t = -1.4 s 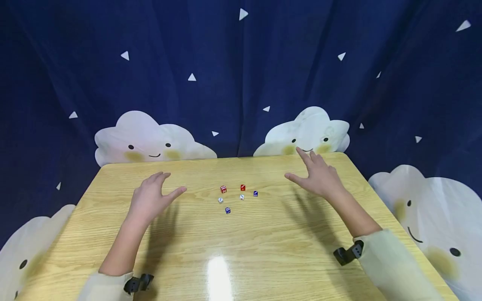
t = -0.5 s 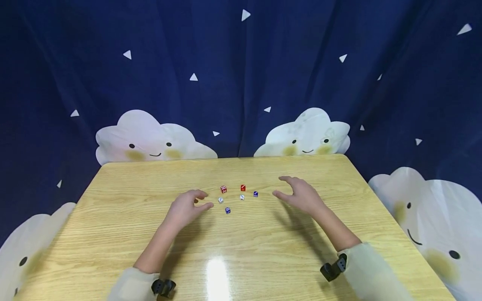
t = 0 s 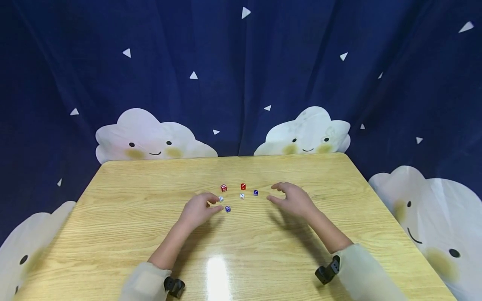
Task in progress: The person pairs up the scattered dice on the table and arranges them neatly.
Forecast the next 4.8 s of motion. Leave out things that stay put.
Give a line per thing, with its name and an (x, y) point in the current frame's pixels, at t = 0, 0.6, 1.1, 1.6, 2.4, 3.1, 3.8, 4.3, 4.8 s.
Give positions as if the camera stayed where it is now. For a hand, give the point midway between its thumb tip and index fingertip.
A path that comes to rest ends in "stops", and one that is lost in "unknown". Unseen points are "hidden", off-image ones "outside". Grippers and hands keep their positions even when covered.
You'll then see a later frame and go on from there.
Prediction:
blue die: (227, 209) (227, 209) (228, 208) (232, 215) (239, 220) stops
left hand: (224, 204) (228, 207) (230, 209) (234, 215) (240, 221) stops
right hand: (271, 192) (265, 204) (262, 207) (258, 208) (245, 217) (241, 221) (241, 220) (248, 213) (259, 196)

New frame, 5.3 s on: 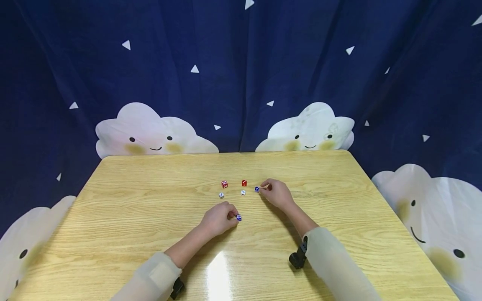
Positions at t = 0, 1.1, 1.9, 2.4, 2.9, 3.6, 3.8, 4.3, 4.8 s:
blue die: (257, 190) (257, 190) (259, 194) (258, 196) (257, 200) (251, 206) (250, 207) (246, 213) (245, 217)
right hand: (262, 189) (260, 191) (261, 194) (260, 196) (259, 200) (253, 206) (252, 208) (249, 214) (247, 217)

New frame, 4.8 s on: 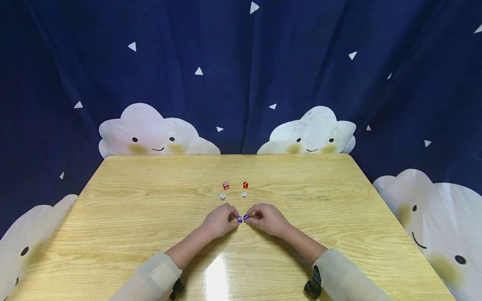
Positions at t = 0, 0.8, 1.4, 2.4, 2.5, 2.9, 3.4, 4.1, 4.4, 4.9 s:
white die: (222, 196) (222, 196) (222, 196) (222, 196) (222, 196) (222, 196) (222, 196) (224, 199) (227, 200) (232, 203)
left hand: (241, 222) (241, 222) (240, 221) (219, 201) (220, 200) (222, 198) (224, 199) (226, 201) (229, 202) (234, 205)

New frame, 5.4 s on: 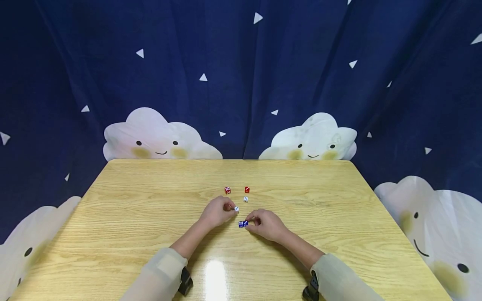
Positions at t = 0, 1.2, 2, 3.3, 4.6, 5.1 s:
right hand: (248, 225) (248, 225) (251, 223) (252, 207) (249, 199) (247, 199)

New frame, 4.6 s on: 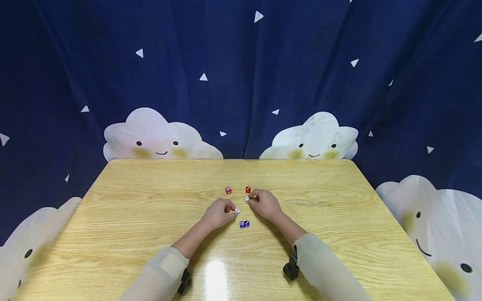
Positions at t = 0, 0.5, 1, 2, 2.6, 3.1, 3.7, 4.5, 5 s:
white die: (247, 198) (246, 199) (248, 201) (248, 206) (246, 208) (244, 209) stops
right hand: (250, 199) (248, 199) (250, 201) (250, 206) (247, 208) (246, 210) stops

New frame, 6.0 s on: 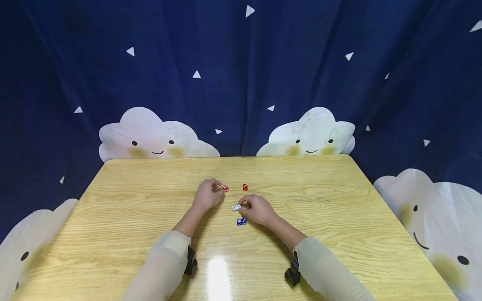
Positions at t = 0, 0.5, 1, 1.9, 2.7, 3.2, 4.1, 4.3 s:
red die: (225, 188) (225, 188) (226, 188) (228, 192) (232, 196) stops
left hand: (225, 188) (225, 188) (227, 189) (230, 192) (233, 197) stops
right hand: (240, 208) (241, 208) (241, 208) (240, 208) (241, 208) (241, 208) (246, 202) (249, 198)

